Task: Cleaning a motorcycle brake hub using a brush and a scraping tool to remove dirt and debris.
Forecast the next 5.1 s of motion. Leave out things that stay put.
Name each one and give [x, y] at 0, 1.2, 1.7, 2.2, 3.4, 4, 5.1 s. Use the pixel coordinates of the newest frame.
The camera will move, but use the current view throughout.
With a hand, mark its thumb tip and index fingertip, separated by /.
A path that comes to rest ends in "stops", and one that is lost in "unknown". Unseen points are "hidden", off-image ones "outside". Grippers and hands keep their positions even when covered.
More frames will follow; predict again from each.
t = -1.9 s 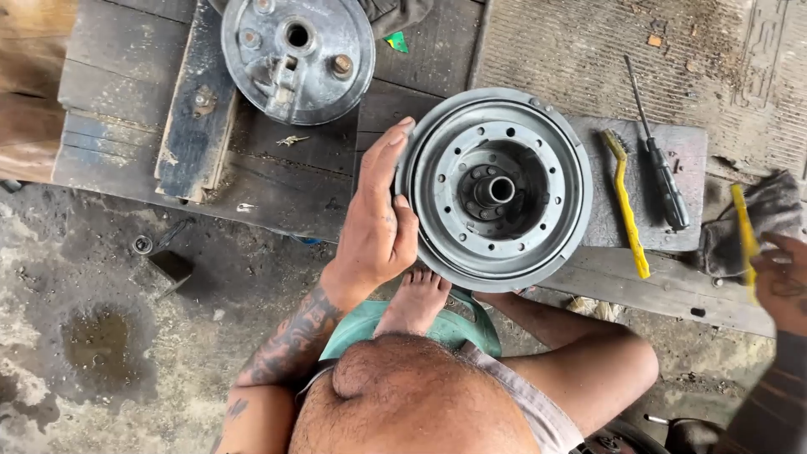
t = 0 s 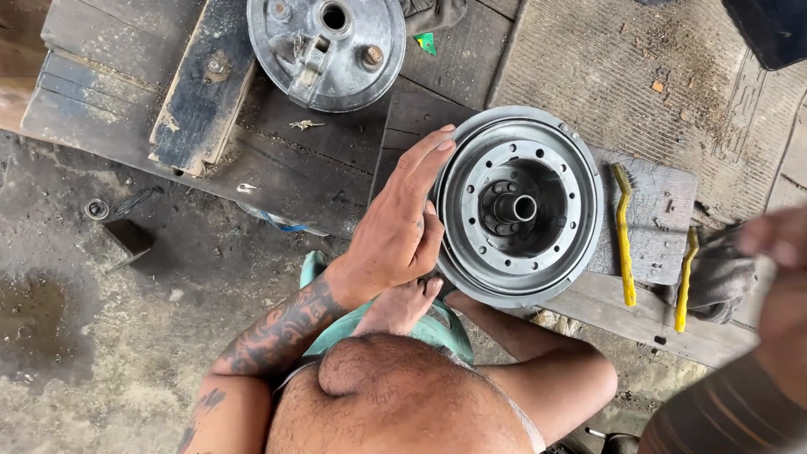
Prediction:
black-handled screwdriver scraper: hidden [749, 154] [724, 158] [712, 206] outside [798, 75] [803, 276]
left hand: [422, 205]/[448, 146] [417, 204]/[449, 143] [418, 201]/[450, 143] [421, 202]/[451, 142] [425, 194]/[455, 144] [428, 194]/[457, 151] [441, 190]/[457, 139]

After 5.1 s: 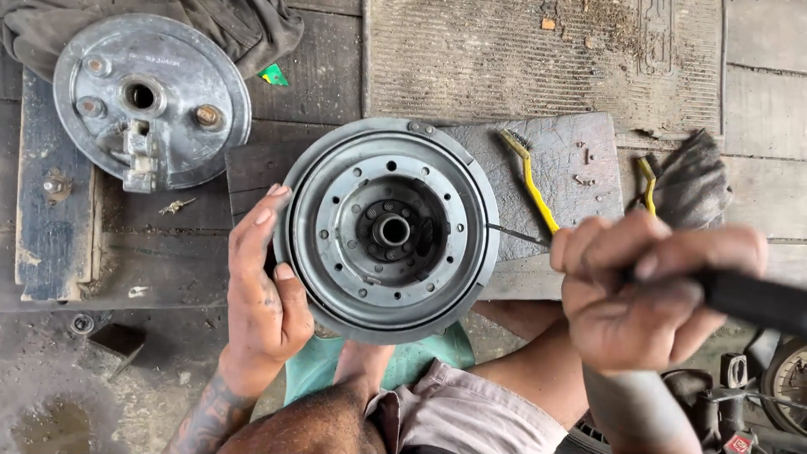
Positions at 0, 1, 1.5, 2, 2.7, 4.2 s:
black-handled screwdriver scraper: [656, 275] [583, 323] [590, 236] [602, 299] [569, 304] [543, 311]
left hand: [281, 267]/[267, 213] [281, 271]/[269, 213] [278, 272]/[268, 222] [275, 271]/[267, 222] [275, 270]/[266, 222] [290, 280]/[273, 233]
right hand: [675, 265]/[654, 267] [553, 306]/[565, 287] [611, 236]/[584, 206] [596, 289]/[612, 279] [591, 296]/[602, 273] [553, 305]/[569, 291]

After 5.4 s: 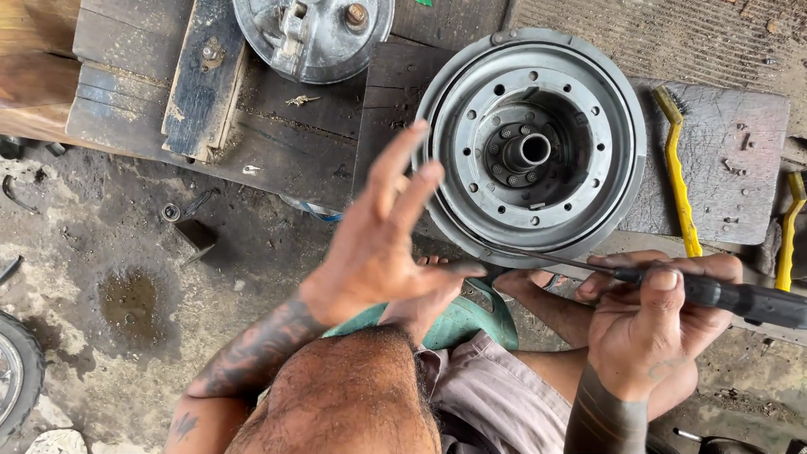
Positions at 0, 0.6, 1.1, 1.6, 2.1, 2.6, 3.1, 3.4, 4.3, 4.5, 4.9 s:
round metal brake hub: [531, 149] [529, 150] [528, 145] [524, 144] [518, 134] [519, 133] [517, 129] [507, 128] [492, 119] stops
black-handled screwdriver scraper: [649, 280] [645, 280] [642, 277] [642, 274] [642, 265] [639, 262] [636, 260] [630, 259] [629, 245] [628, 236] [627, 237]
left hand: [476, 274]/[426, 165] [458, 225]/[413, 92] [480, 264]/[419, 128] [455, 244]/[431, 82] [497, 263]/[431, 148] [442, 220]/[426, 44] [479, 231]/[417, 96] [477, 237]/[417, 143] [493, 252]/[402, 131] [443, 248]/[372, 85] [427, 232]/[397, 56]
right hand: [664, 266]/[681, 276] [662, 268]/[676, 276] [656, 267]/[671, 274] [660, 264]/[671, 272] [653, 254]/[673, 255] [650, 253]/[682, 246] [647, 249]/[681, 240] [637, 244]/[648, 258] [635, 226]/[656, 239] [638, 217]/[647, 240] [640, 218]/[664, 219]

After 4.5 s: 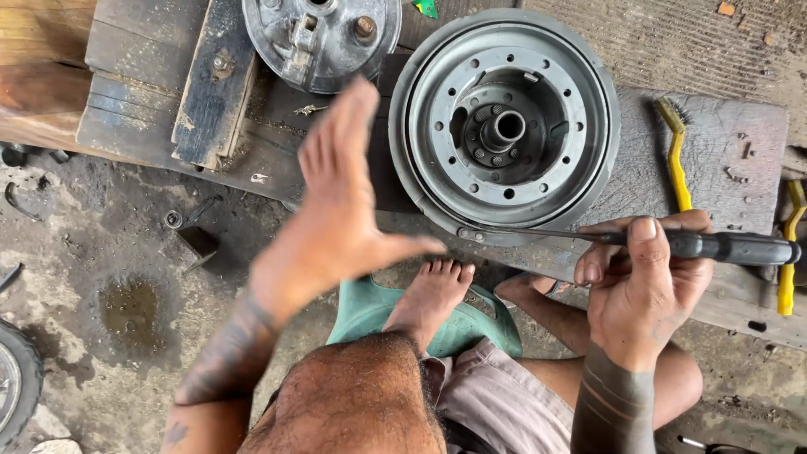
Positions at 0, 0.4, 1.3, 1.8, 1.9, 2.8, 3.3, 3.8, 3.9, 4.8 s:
round metal brake hub: [504, 127] [503, 126] [484, 124] [483, 129] [483, 128] [469, 133] [459, 133] stops
black-handled screwdriver scraper: [637, 240] [635, 240] [625, 230] [631, 228] [629, 228] [619, 222] [610, 224] [610, 219] [609, 220] [610, 211]
left hand: [453, 254]/[383, 94] [436, 238]/[407, 66] [461, 256]/[377, 136] [432, 249]/[390, 82] [443, 255]/[391, 99] [421, 252]/[381, 77] [477, 272]/[358, 157] [404, 232]/[365, 72] [396, 245]/[367, 69] [419, 262]/[343, 110]
right hand: [647, 221]/[656, 243] [648, 221]/[672, 222] [637, 212]/[647, 233] [639, 209]/[655, 226] [639, 209]/[658, 219] [626, 199]/[639, 221] [615, 202]/[631, 223] [615, 199]/[632, 221] [614, 198]/[631, 219] [611, 189]/[630, 213]

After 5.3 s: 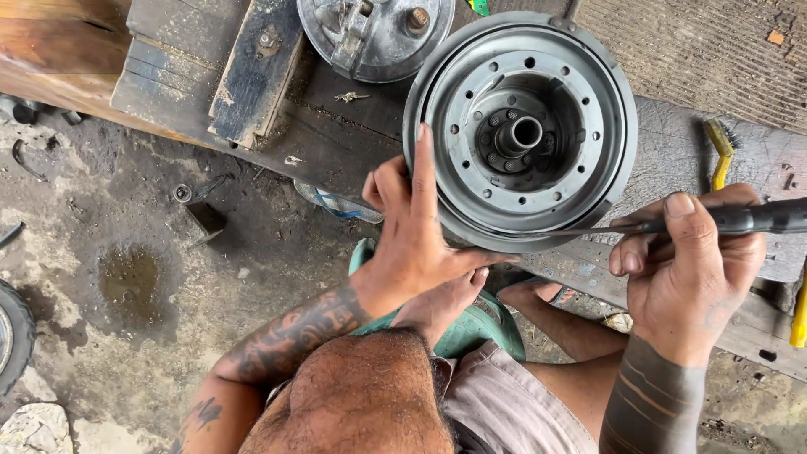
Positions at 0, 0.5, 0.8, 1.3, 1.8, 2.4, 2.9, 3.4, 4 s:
black-handled screwdriver scraper: [668, 224] [673, 223] [671, 218] [667, 218] [653, 236] outside outside outside outside
left hand: [513, 267]/[418, 135] [449, 234]/[429, 60] [462, 248]/[417, 84] [515, 263]/[431, 139] [523, 258]/[425, 153] [492, 320]/[468, 299] [728, 416]/[782, 408] outside outside
right hand: [680, 199]/[700, 224] [680, 198]/[695, 224] [686, 189]/[701, 215] [679, 190]/[700, 216] [682, 220]/[675, 225] outside outside outside outside

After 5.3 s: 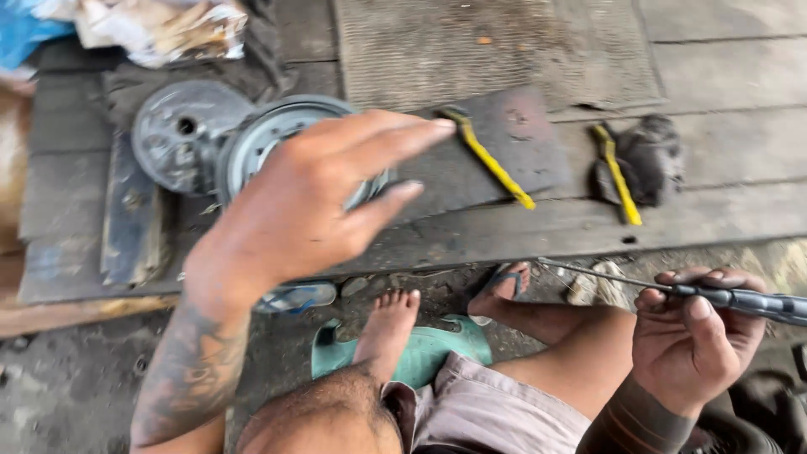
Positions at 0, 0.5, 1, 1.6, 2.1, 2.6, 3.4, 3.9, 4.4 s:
round metal brake hub: [296, 139] [296, 139] [308, 181] [304, 177] [302, 177] [302, 177] [304, 175] stops
black-handled screwdriver scraper: [681, 291] [519, 208] [484, 177] [435, 142] [468, 131] [519, 190] [576, 222] [481, 194] [434, 147]
left hand: [419, 193]/[450, 125] [248, 233]/[188, 143] [270, 271]/[194, 168] [283, 269]/[186, 171] [282, 273]/[182, 178] [226, 214]/[171, 162] [246, 250]/[203, 175] [271, 265]/[189, 173] [272, 266]/[182, 175]
right hand: [696, 302]/[730, 283] [542, 207]/[553, 186] [492, 166]/[495, 172] [437, 135]/[439, 112] [471, 114]/[466, 100] [510, 198]/[520, 184] [602, 217]/[593, 201] [482, 183]/[486, 181] [430, 148]/[438, 112]

